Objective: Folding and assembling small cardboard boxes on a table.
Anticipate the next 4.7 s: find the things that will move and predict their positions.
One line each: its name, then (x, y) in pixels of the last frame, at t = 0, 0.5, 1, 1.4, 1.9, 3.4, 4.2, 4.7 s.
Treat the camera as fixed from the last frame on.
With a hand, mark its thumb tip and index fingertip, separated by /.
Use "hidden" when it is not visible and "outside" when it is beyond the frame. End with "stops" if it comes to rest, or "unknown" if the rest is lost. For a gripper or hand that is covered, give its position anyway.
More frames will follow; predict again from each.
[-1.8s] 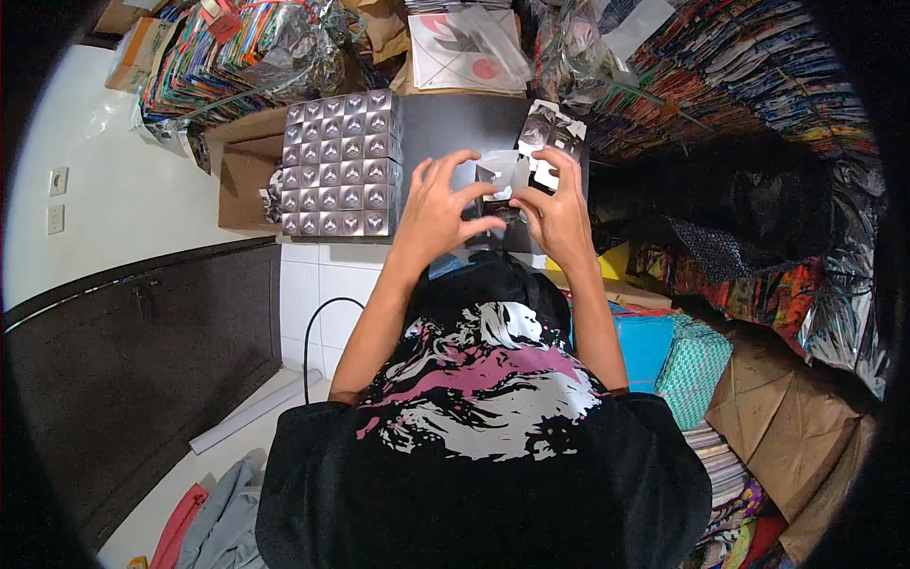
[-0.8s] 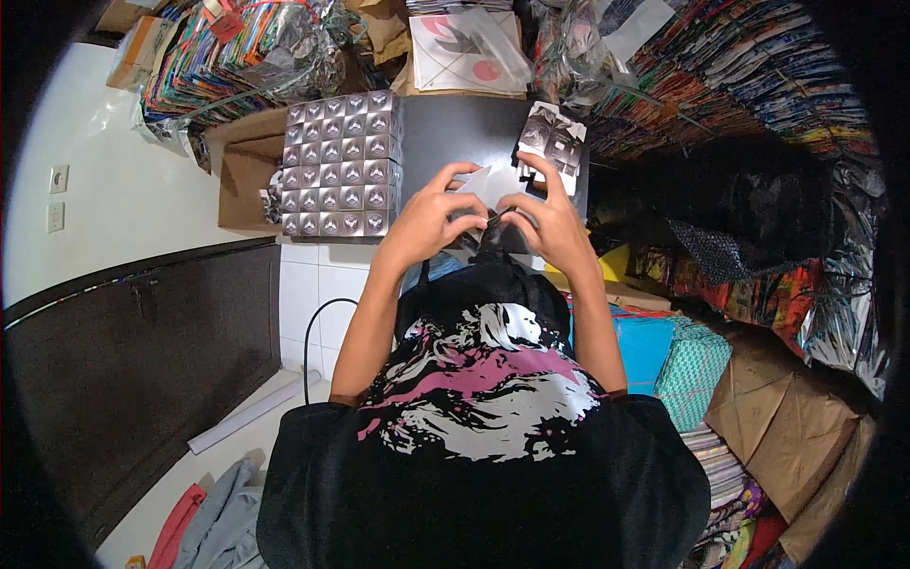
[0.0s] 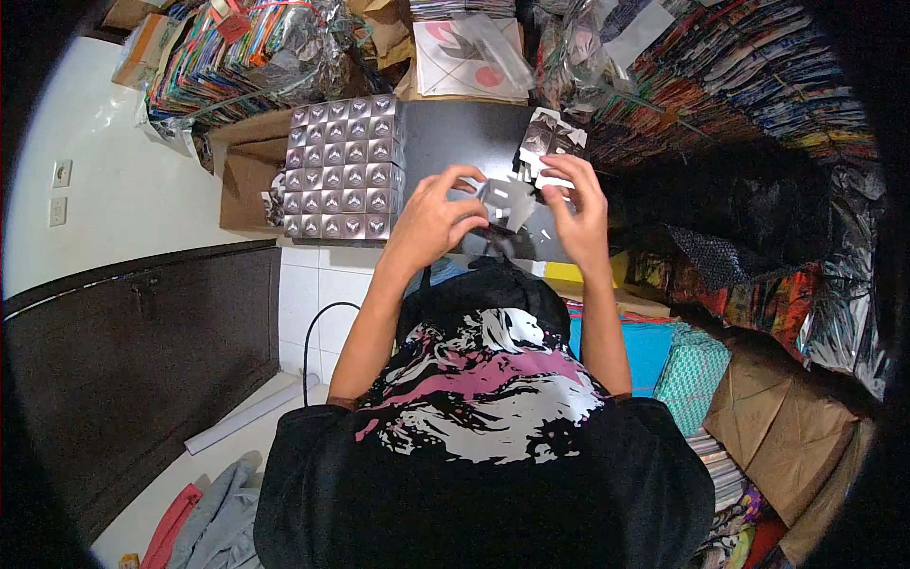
small silver printed cardboard box: (502, 208) (520, 242) (519, 237) (511, 240) (495, 182) (482, 193) (485, 188) (489, 195)
left hand: (482, 225)/(478, 216) (506, 252)/(506, 242) (511, 248)/(510, 238) (501, 245)/(501, 235) (514, 236)/(471, 157) (493, 223)/(476, 169) (487, 210)/(477, 205) (487, 215)/(479, 211)
right hand: (541, 187)/(537, 165) (536, 223)/(523, 220) (540, 228)/(526, 214) (521, 232)/(513, 216) (517, 173)/(527, 162) (497, 219)/(500, 204) (508, 207)/(513, 197) (513, 211)/(515, 199)

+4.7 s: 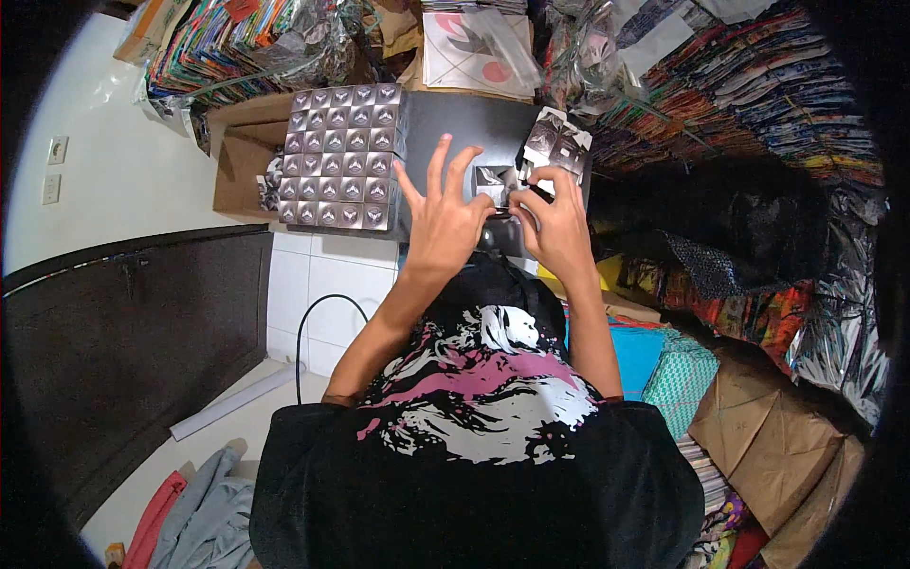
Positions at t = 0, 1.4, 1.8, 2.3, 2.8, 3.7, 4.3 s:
small silver printed cardboard box: (495, 192) (485, 191) (489, 209) (492, 215) (487, 209) (487, 201) (495, 201)
left hand: (491, 212)/(484, 208) (497, 215)/(485, 168) (485, 222)/(500, 185) (503, 234)/(505, 188) (497, 228)/(498, 181) (485, 222)/(465, 161) (496, 227)/(490, 177)
right hand: (518, 210)/(521, 198) (506, 218)/(508, 206) (506, 230)/(498, 218) (503, 235)/(495, 220) (506, 227)/(503, 217) (517, 222)/(507, 210) (531, 188)/(530, 181)

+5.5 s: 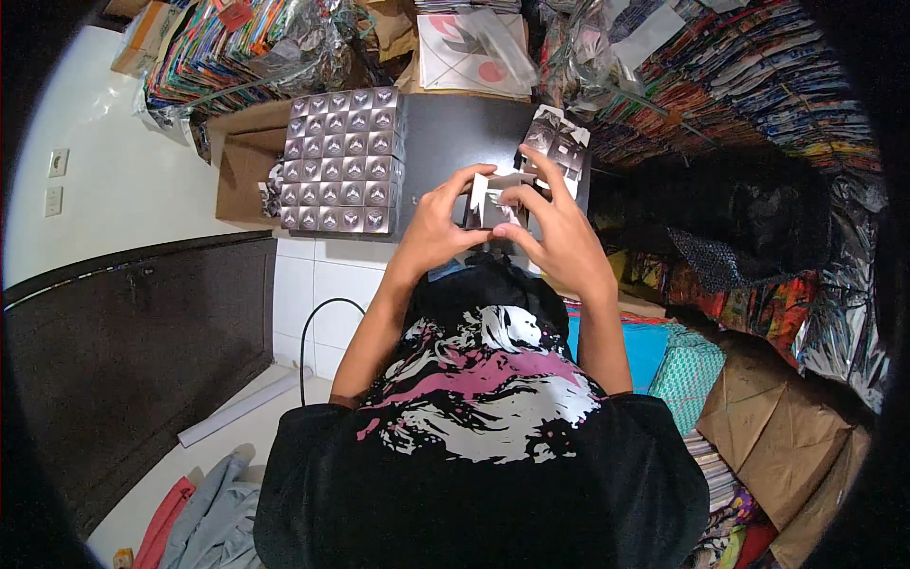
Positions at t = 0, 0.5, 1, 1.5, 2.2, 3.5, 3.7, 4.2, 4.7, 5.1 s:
small silver printed cardboard box: (496, 203) (496, 205) (501, 217) (504, 221) (502, 228) (504, 226) stops
left hand: (502, 236)/(490, 167) (504, 241)/(483, 168) (508, 240)/(504, 197) (499, 250)/(496, 216) (501, 254)/(497, 225) (499, 249)/(509, 204) (503, 250)/(507, 206) (505, 243)/(506, 195) (501, 242)/(509, 200) (498, 241)/(506, 200)
right hand: (500, 229)/(508, 198) (524, 205)/(532, 195) (523, 207)/(531, 201) (518, 215)/(529, 210) (515, 223)/(524, 221) (520, 224)/(517, 219) (522, 226)/(519, 220) (531, 219)/(526, 215) (525, 221)/(522, 214) (521, 221)/(517, 212)

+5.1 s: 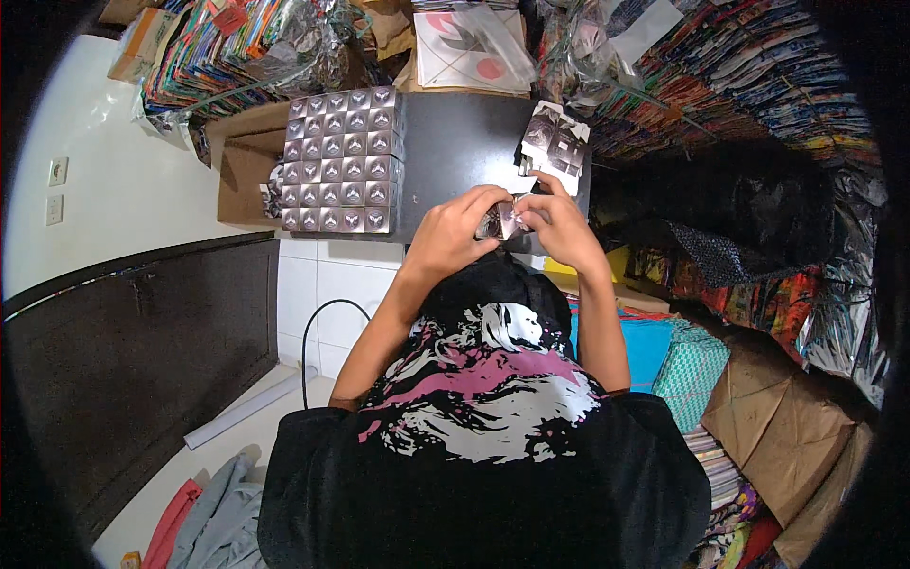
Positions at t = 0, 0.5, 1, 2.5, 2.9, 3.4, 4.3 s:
small silver printed cardboard box: (503, 218) (501, 217) (501, 220) (491, 234) (493, 230) (493, 228) (501, 213)
left hand: (497, 240)/(504, 198) (502, 241)/(505, 194) (499, 242)/(503, 202) (490, 255)/(497, 218) (492, 252)/(499, 212) (494, 247)/(499, 201) (483, 201)/(492, 200)
right hand: (520, 219)/(515, 209) (524, 222)/(525, 212) (520, 222)/(518, 213) (504, 222)/(508, 208) (509, 218)/(512, 201) (515, 214)/(516, 191) (517, 229)/(509, 220)

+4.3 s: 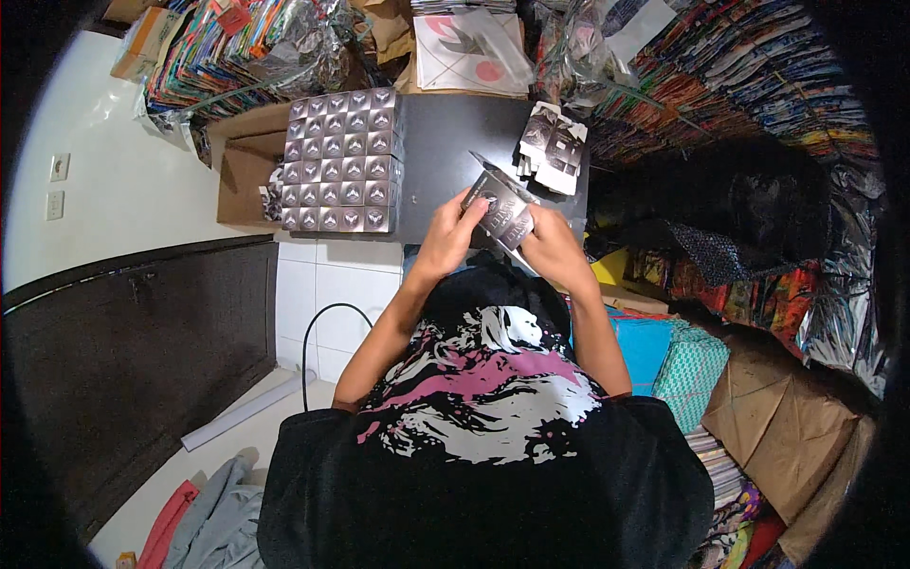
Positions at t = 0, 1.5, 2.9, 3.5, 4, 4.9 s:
left hand: (483, 197)/(492, 197) (483, 193)/(482, 178) (453, 179)/(473, 179) (460, 176)/(491, 180) (509, 229)/(486, 164) (509, 234)/(491, 172)
right hand: (516, 225)/(508, 217) (510, 226)/(500, 215) (497, 225)/(488, 216) (536, 192)/(523, 177) (525, 192)/(519, 164) (524, 211)/(522, 194)

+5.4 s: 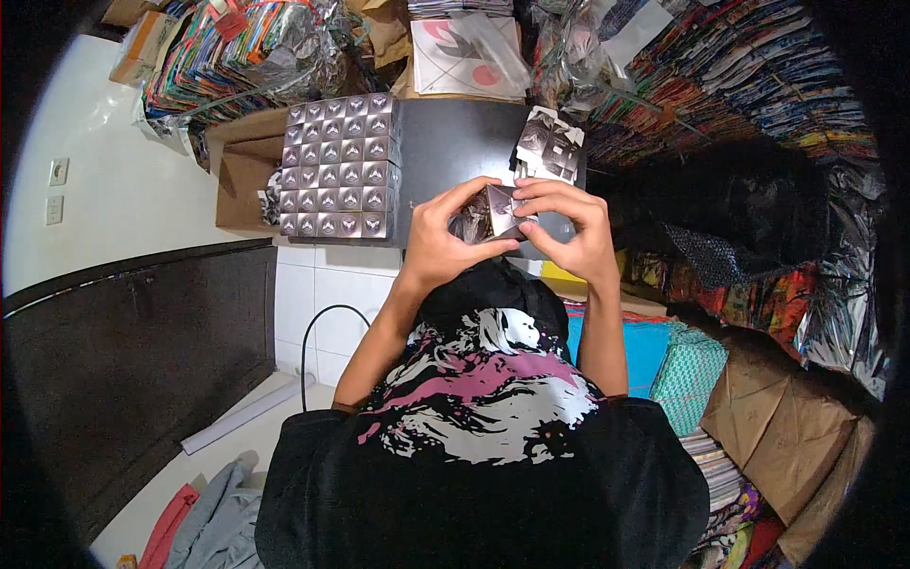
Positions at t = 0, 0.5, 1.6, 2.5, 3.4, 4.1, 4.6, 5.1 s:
left hand: (511, 244)/(493, 180) (507, 240)/(491, 178) (505, 246)/(490, 186) (506, 246)/(497, 183) (510, 252)/(505, 187) (505, 250)/(494, 183) (494, 213)/(483, 175) (458, 180)/(497, 189)
right hand: (527, 227)/(521, 210) (520, 224)/(513, 204) (525, 222)/(519, 193) (519, 233)/(521, 194) (518, 218)/(507, 184) (518, 219)/(504, 188) (530, 195)/(514, 177) (499, 239)/(497, 176)

